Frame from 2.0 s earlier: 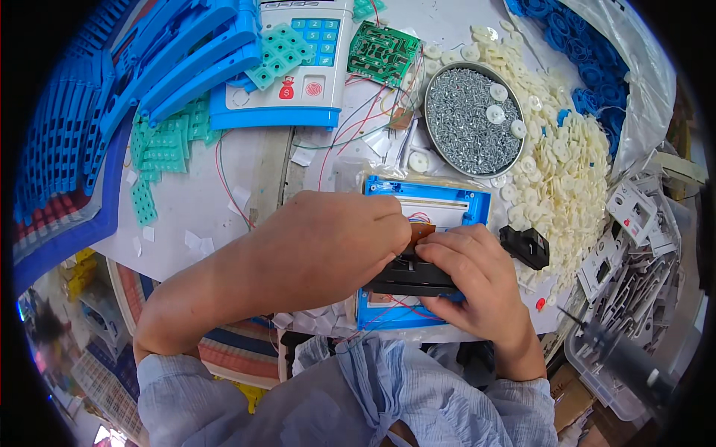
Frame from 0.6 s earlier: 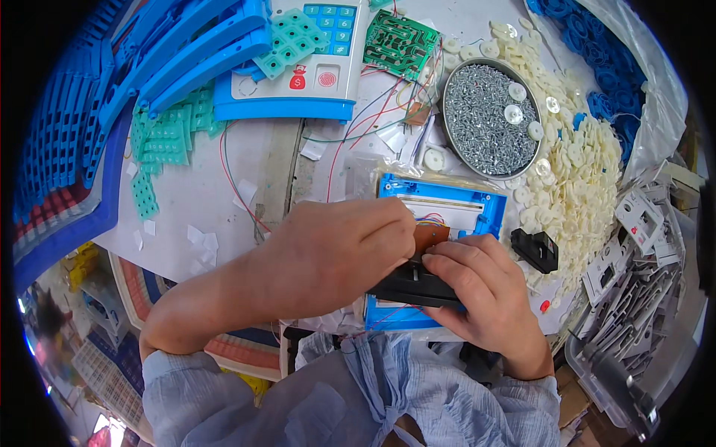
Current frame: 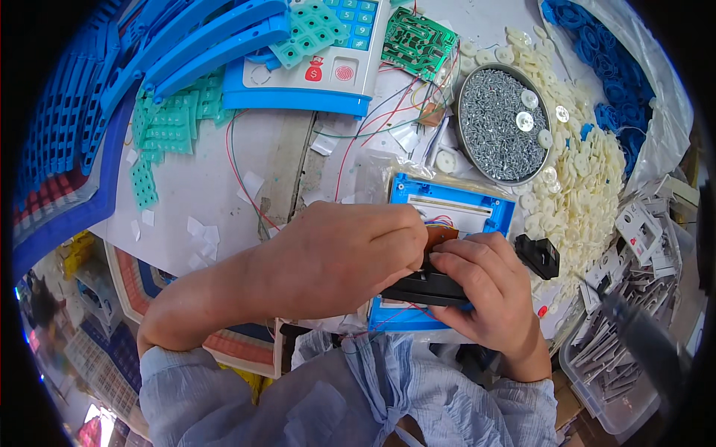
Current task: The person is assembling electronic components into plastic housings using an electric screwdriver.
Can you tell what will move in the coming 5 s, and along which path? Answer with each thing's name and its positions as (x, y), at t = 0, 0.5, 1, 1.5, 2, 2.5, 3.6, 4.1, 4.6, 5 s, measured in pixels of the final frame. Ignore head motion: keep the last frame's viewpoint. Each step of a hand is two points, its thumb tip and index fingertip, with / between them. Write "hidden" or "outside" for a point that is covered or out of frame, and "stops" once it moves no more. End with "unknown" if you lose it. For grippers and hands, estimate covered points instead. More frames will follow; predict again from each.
black plastic motor module: (423, 286) (424, 286) (425, 287) (423, 287) (422, 286) (422, 286) (431, 284) (419, 275) (417, 267) (422, 272)
grey electric screwdriver: (642, 335) (642, 335) (642, 335) (642, 335) (642, 335) (642, 335) (642, 335) (675, 283) (689, 244) (649, 348)
left hand: (401, 272)/(403, 262) (405, 262)/(405, 255) (404, 263)/(398, 258) (399, 258)/(397, 248) (399, 264)/(395, 255) (393, 277)/(394, 262) (388, 302)/(409, 269) (387, 293)/(407, 264) (383, 283)/(403, 260) (387, 289)/(413, 261)
right hand: (432, 301)/(438, 256) (433, 301)/(439, 255) (432, 301)/(439, 254) (433, 298)/(439, 253) (435, 299)/(437, 254) (434, 301)/(437, 254) (448, 319)/(470, 271) unknown

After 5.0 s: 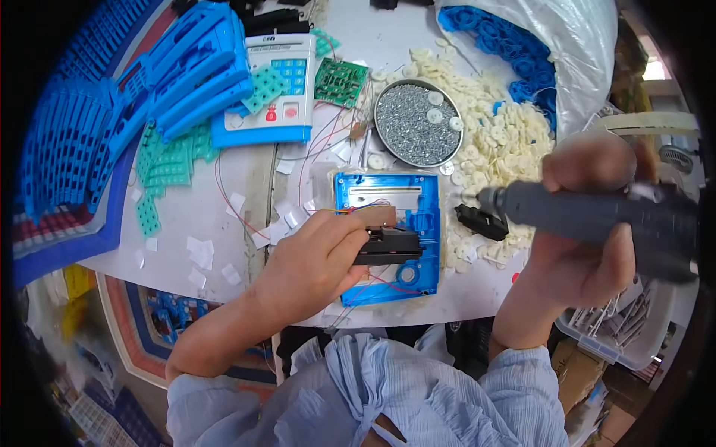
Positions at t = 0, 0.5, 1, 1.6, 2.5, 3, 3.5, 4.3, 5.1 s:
black plastic motor module: (380, 247) (387, 246) (390, 247) (392, 246) (390, 240) (389, 241) (392, 243) (387, 242) (397, 245)
grey electric screwdriver: (593, 219) (503, 281) (488, 281) (469, 274) (450, 287) (449, 287) (574, 262) (639, 226) (639, 226)
left hand: (357, 270)/(369, 236) (358, 276)/(369, 240) (356, 279)/(369, 245) (359, 285)/(372, 243) (357, 278)/(367, 248) (358, 277)/(368, 247) (363, 282)/(371, 243) (368, 272)/(373, 223) (374, 270)/(384, 219)
right hand: (633, 277)/(641, 127) (508, 367)/(482, 298) (490, 343)/(476, 311) (494, 371)/(462, 312) (418, 345)/(424, 325) (412, 342)/(419, 320) (608, 310)/(623, 221) (407, 263)/(404, 222) (407, 263)/(415, 224)

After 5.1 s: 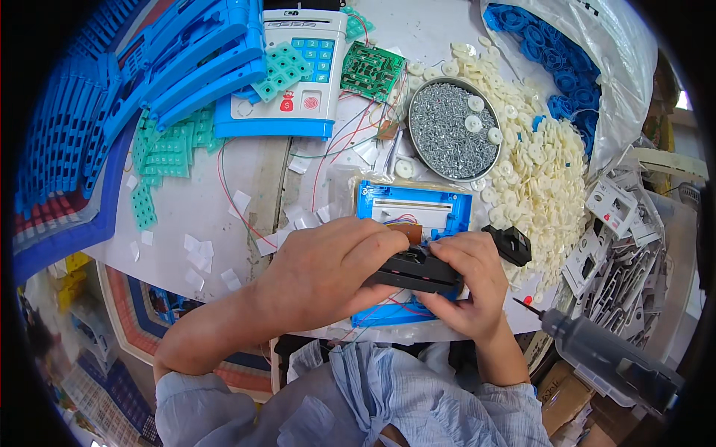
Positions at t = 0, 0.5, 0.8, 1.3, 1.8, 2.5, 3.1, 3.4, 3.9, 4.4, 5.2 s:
black plastic motor module: (414, 272) (413, 245) (429, 213) (417, 213) (406, 207) (430, 212) stops
grey electric screwdriver: (610, 358) (610, 358) (610, 358) (610, 358) (610, 358) (641, 272) (645, 276) (611, 314) (595, 334) (611, 294) (635, 215)
left hand: (385, 292)/(404, 244) (394, 272)/(387, 189) (368, 267)/(371, 203) (368, 258)/(381, 203) (368, 258)/(389, 205) (441, 133)/(435, 126) (461, 163)/(439, 146) (432, 266)/(431, 254) (430, 281)/(436, 269) (432, 247)/(429, 222) (413, 229)/(422, 203)
right hand: (419, 285)/(435, 248) (435, 276)/(435, 233) (447, 237)/(440, 197) (440, 240)/(442, 205) (436, 223)/(432, 201) (642, 281)/(650, 226) (628, 339)/(671, 267) (601, 370)/(632, 298) (572, 414)/(599, 348) (598, 319)/(609, 263) (586, 214)/(592, 146)

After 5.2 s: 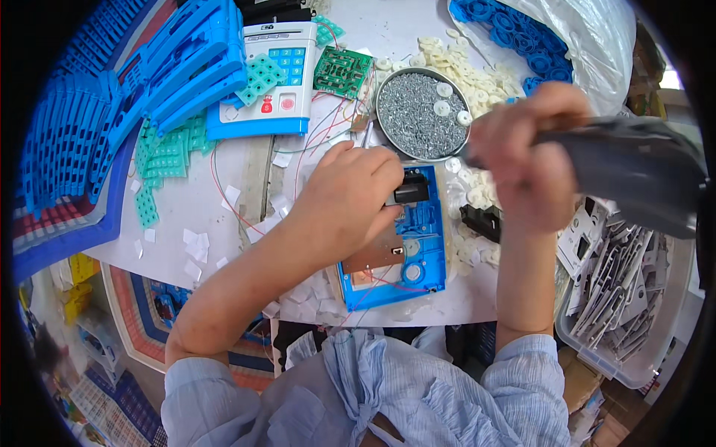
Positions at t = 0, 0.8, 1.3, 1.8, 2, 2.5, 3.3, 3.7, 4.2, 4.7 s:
blue housing with brown circuit board: (389, 238) (181, 333) hidden hidden hidden hidden hidden hidden hidden hidden
grey electric screwdriver: (593, 160) (637, 270) stops
blue plastic spoked wheel: hidden hidden hidden hidden hidden (464, 17) (401, 245) stops
left hand: (390, 211)/(395, 184) (171, 333)/(167, 322) (363, 145)/(366, 125) (408, 2)/(403, 2) (459, 23)/(453, 18) (459, 27)/(455, 19) (388, 266)/(408, 235) (387, 266)/(406, 239) (383, 287)/(405, 249) (187, 172)/(166, 165)
right hand: (532, 162)/(530, 99) (500, 246)/(513, 209) (529, 261)/(549, 226) (515, 249)/(534, 213) (515, 234)/(533, 194) (477, 250)/(489, 211) (490, 271)/(496, 243) (428, 249)/(434, 233) (432, 250)/(436, 237) (468, 264)/(469, 258)

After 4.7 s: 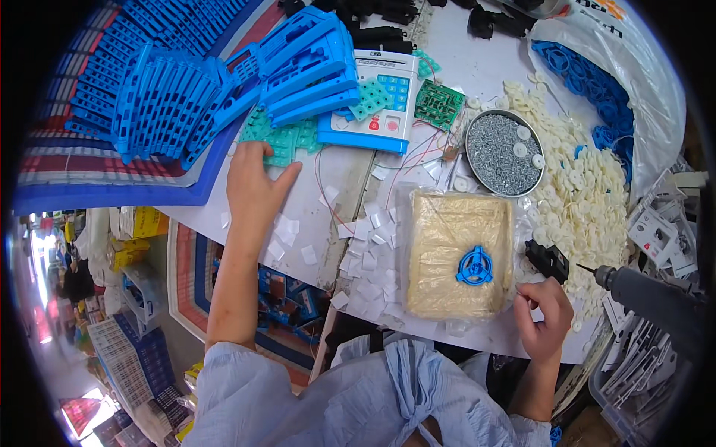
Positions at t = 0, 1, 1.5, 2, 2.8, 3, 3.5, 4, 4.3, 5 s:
white printed faceplate: hidden (628, 285) (643, 274) (594, 419) (560, 294) (545, 305) (526, 299) (439, 243) (411, 268) (399, 273)
blue housing frame with keypad holes: hidden hidden hidden hidden (301, 35) (306, 39) (313, 22) (433, 207) (428, 241) (426, 242)
left hand: (289, 165)/(270, 154) (401, 316)/(419, 303) (373, 285)/(387, 279) (251, 188)/(247, 174) (251, 51)/(236, 59) (278, 52)/(267, 66) (238, 36)/(241, 19) (396, 266)/(374, 199) (370, 269)/(358, 209) (363, 279)/(354, 227)
right hand: (523, 295)/(525, 289) (625, 290)/(631, 287) (637, 273)/(648, 271) (606, 401)/(616, 369) (572, 329)/(585, 288) (558, 337)/(564, 301) (565, 300)/(555, 274) (475, 261)/(482, 218) (446, 315)/(465, 232) (439, 313)/(454, 234)

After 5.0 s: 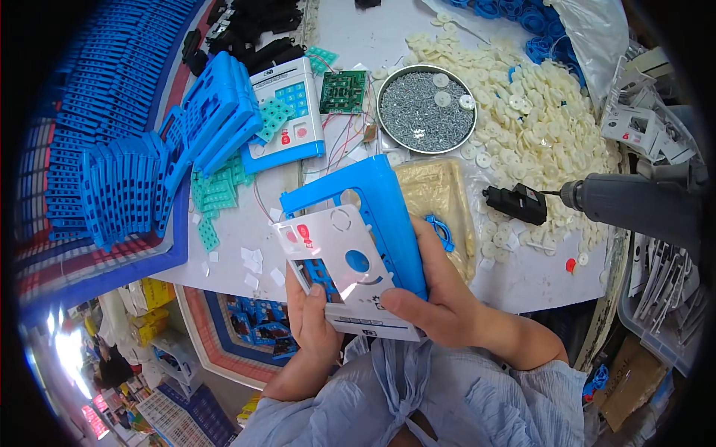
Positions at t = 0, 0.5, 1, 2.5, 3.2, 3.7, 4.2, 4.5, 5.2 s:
white printed faceplate: (345, 272) (349, 263) (348, 270) (343, 351) (413, 243) (405, 222) stops
blue housing frame with keypad holes: (360, 232) (364, 235) (361, 240) (348, 344) (421, 235) (409, 229) stops
small white plastic disc: hidden hidden hidden hidden hidden hidden (503, 98) (509, 111) (446, 263)
left hand: (317, 287)/(301, 240) (318, 281)/(300, 237) (320, 282)/(306, 239) (310, 320)/(310, 301) (355, 268)/(375, 232) (385, 272)/(399, 239) (400, 282)/(416, 250) (402, 283)/(418, 251) (422, 280)/(422, 262)
right hand: (382, 302)/(383, 215) (392, 302)/(394, 215) (387, 307)/(388, 222) (417, 308)/(391, 282) (457, 237)/(434, 170) (435, 242)/(427, 176) (504, 115)/(502, 95) (513, 115)/(509, 106) (454, 266)/(459, 262)

